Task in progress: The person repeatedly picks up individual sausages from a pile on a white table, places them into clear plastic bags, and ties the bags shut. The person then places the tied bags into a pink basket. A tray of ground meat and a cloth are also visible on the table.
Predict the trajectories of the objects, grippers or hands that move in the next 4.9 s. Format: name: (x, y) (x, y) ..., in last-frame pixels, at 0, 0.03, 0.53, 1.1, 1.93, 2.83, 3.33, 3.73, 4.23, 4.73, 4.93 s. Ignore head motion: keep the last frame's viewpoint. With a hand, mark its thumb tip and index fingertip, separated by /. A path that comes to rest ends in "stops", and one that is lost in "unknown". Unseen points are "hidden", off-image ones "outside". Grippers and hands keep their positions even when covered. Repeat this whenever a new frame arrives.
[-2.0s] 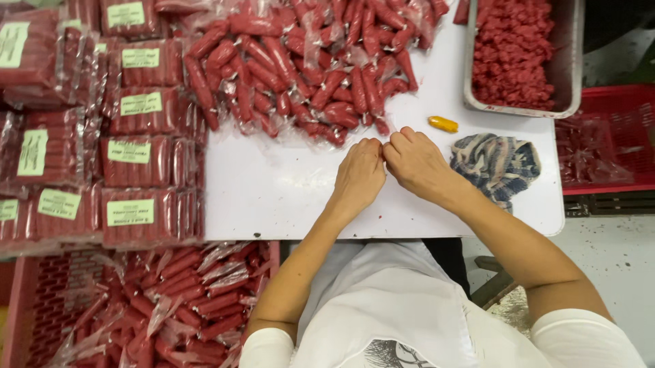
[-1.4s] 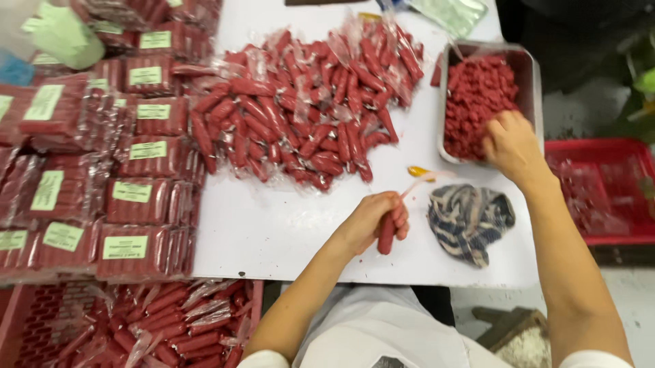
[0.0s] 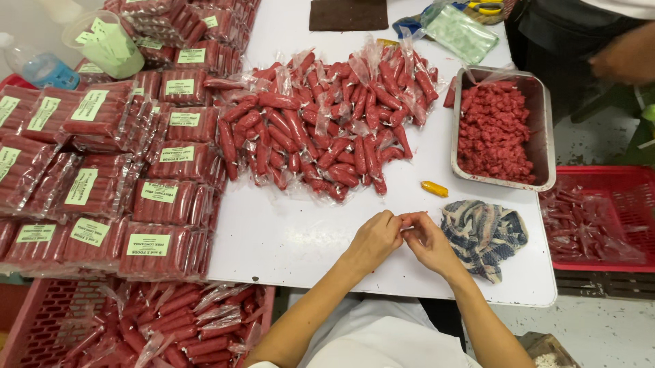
red sausage in clear plastic: (403, 222) (402, 221) (358, 234) (400, 231) hidden hidden hidden hidden hidden hidden hidden
red sausage in clear plastic: hidden hidden hidden hidden hidden (338, 245) (378, 241) (410, 236) (366, 206) (356, 218) (384, 228)
left hand: (398, 229)/(395, 228) (396, 230)/(392, 230) (356, 230)/(353, 231) (400, 236)/(397, 224) (267, 260)/(268, 243) (342, 230)/(352, 229) (389, 219)/(385, 226) (421, 211)/(417, 222) (362, 204)/(362, 206) (348, 214)/(350, 218) (378, 218)/(381, 219)
right hand: (405, 234)/(404, 224) (402, 233)/(401, 221) (364, 230)/(358, 224) (406, 225)/(404, 227) unknown

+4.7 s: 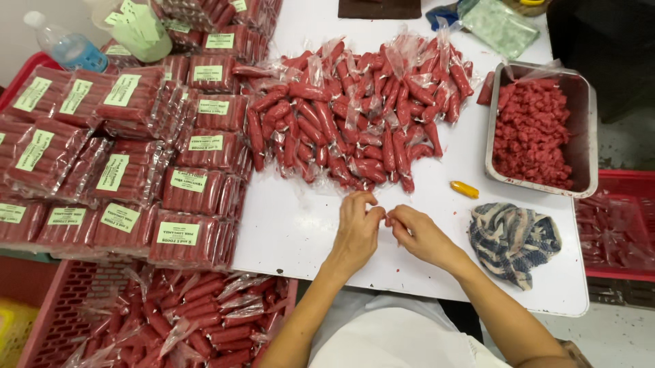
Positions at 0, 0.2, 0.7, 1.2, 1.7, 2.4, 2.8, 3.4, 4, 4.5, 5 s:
red sausage in clear plastic: (386, 218) (413, 229) (431, 230) (389, 225) (414, 245) (396, 228) (408, 225) (243, 281) hidden hidden hidden
red sausage in clear plastic: hidden hidden hidden hidden hidden hidden hidden hidden (430, 248) (359, 251) (430, 272)
left hand: (379, 214)/(380, 218) (409, 219)/(412, 220) (414, 241)/(413, 232) (396, 234)/(396, 225) (414, 236)/(413, 235) (396, 236)/(395, 235) (408, 222)/(409, 223) (248, 292)/(248, 271) (430, 227)/(439, 236) (364, 236)/(373, 237) (441, 252)/(441, 262)
right hand: (392, 223)/(389, 225) (414, 230)/(408, 234) (420, 245)/(419, 247) (409, 234)/(406, 236) (420, 236)/(418, 225) (397, 219)/(395, 221) (425, 190)/(423, 192) (367, 117)/(362, 115) (444, 192)/(435, 196) (368, 246)/(357, 225) (448, 255)/(459, 245)

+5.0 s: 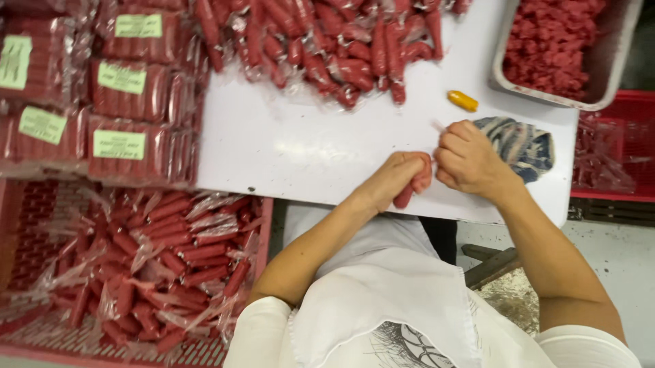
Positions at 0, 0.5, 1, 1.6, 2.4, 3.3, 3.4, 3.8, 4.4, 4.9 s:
red sausage in clear plastic: (407, 189) (395, 157) (362, 188) (381, 162) (356, 152) (355, 140) (357, 126) (244, 198) (136, 268) (136, 268)
red sausage in clear plastic: hidden hidden hidden hidden hidden hidden hidden (374, 57) (394, 101) (335, 138)
left hand: (421, 167)/(420, 178) (395, 149)/(400, 164) (342, 177)/(344, 171) (385, 152)/(382, 148) (351, 148)/(354, 148) (358, 131)/(355, 128) (354, 126)/(355, 119) (247, 193)/(251, 193) (399, 102)/(399, 82) (334, 140)/(342, 146)
right hand: (429, 170)/(441, 160) (539, 78)/(538, 41) (355, 164)/(347, 159) (390, 148)/(389, 153) (361, 149)/(358, 145) (363, 119)/(361, 125) (364, 110)/(363, 113) (367, 32)/(379, 30) (420, 81)/(420, 72) (343, 143)/(353, 140)

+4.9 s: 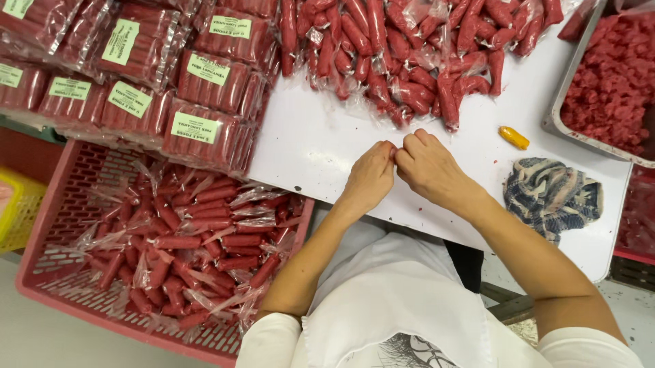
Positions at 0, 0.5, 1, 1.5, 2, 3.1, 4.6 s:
red sausage in clear plastic: (392, 154) (462, 205) (433, 153) (394, 163) (439, 165) (422, 154) hidden
left hand: (392, 156)/(397, 163) (488, 185)/(480, 190) (429, 158)/(430, 156) (400, 158)/(401, 150) (438, 166)/(431, 163) (434, 155)/(432, 149) (422, 134)/(429, 141)
right hand: (398, 160)/(409, 159) (564, 144)/(569, 143) (450, 159)/(448, 144) (417, 164)/(417, 164) (442, 162)/(443, 150) (458, 144)/(453, 147) (434, 128)/(432, 124)

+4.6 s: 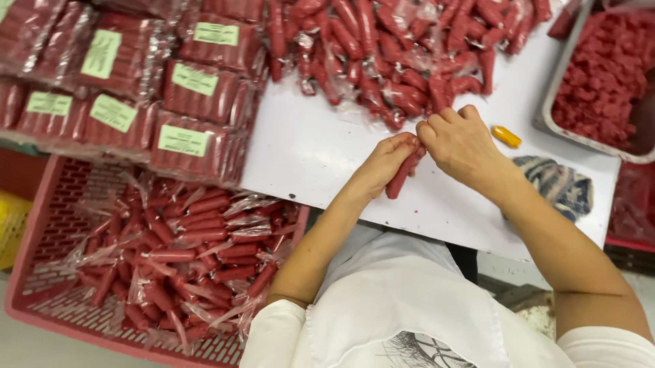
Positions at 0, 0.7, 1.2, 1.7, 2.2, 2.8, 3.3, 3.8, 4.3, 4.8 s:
red sausage in clear plastic: (402, 173) (411, 190) (416, 183) (416, 182) (400, 160) (406, 151) hidden hidden hidden hidden
red sausage in clear plastic: hidden hidden hidden hidden hidden hidden (440, 116) (438, 180) (405, 154) (483, 183)
left hand: (416, 143)/(423, 149) (393, 189)/(395, 177) (415, 167)/(416, 159) (418, 168)/(416, 166) (396, 154)/(401, 160) (409, 145)/(414, 146) (346, 163)/(343, 139) (455, 161)/(456, 182) (409, 157)/(407, 163) (504, 168)/(498, 184)
right hand: (428, 137)/(426, 132) (398, 172)/(396, 177) (432, 171)/(415, 169) (421, 169)/(421, 162) (405, 156)/(400, 152) (440, 96)/(437, 96) (455, 94)/(454, 94) (473, 129)/(478, 130) (416, 160)/(421, 155) (515, 161)/(527, 162)

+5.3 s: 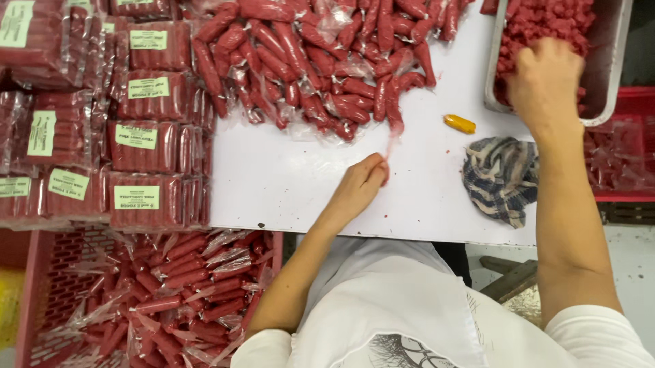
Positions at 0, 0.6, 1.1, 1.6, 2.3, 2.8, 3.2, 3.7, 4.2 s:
red sausage in clear plastic: (382, 172) (380, 188) (380, 181) (365, 177) (382, 180) (223, 241) hidden hidden hidden
red sausage in clear plastic: hidden hidden hidden hidden hidden (304, 131) (368, 205) (328, 192) (379, 194)
left hand: (384, 166)/(387, 180) (365, 189)/(364, 179) (383, 176)/(382, 173) (358, 172)/(360, 176) (383, 175)/(388, 176) (226, 238)/(225, 229) (372, 167)/(378, 178) (330, 171)/(344, 168) (388, 165)/(392, 176)
right hand: (518, 78)/(520, 70) (376, 181)/(368, 178) (392, 165)/(391, 165) (370, 172)/(364, 165) (398, 126)/(401, 130) (307, 146)/(308, 147) (387, 129)/(385, 136) (341, 170)/(321, 154) (387, 172)/(401, 163)

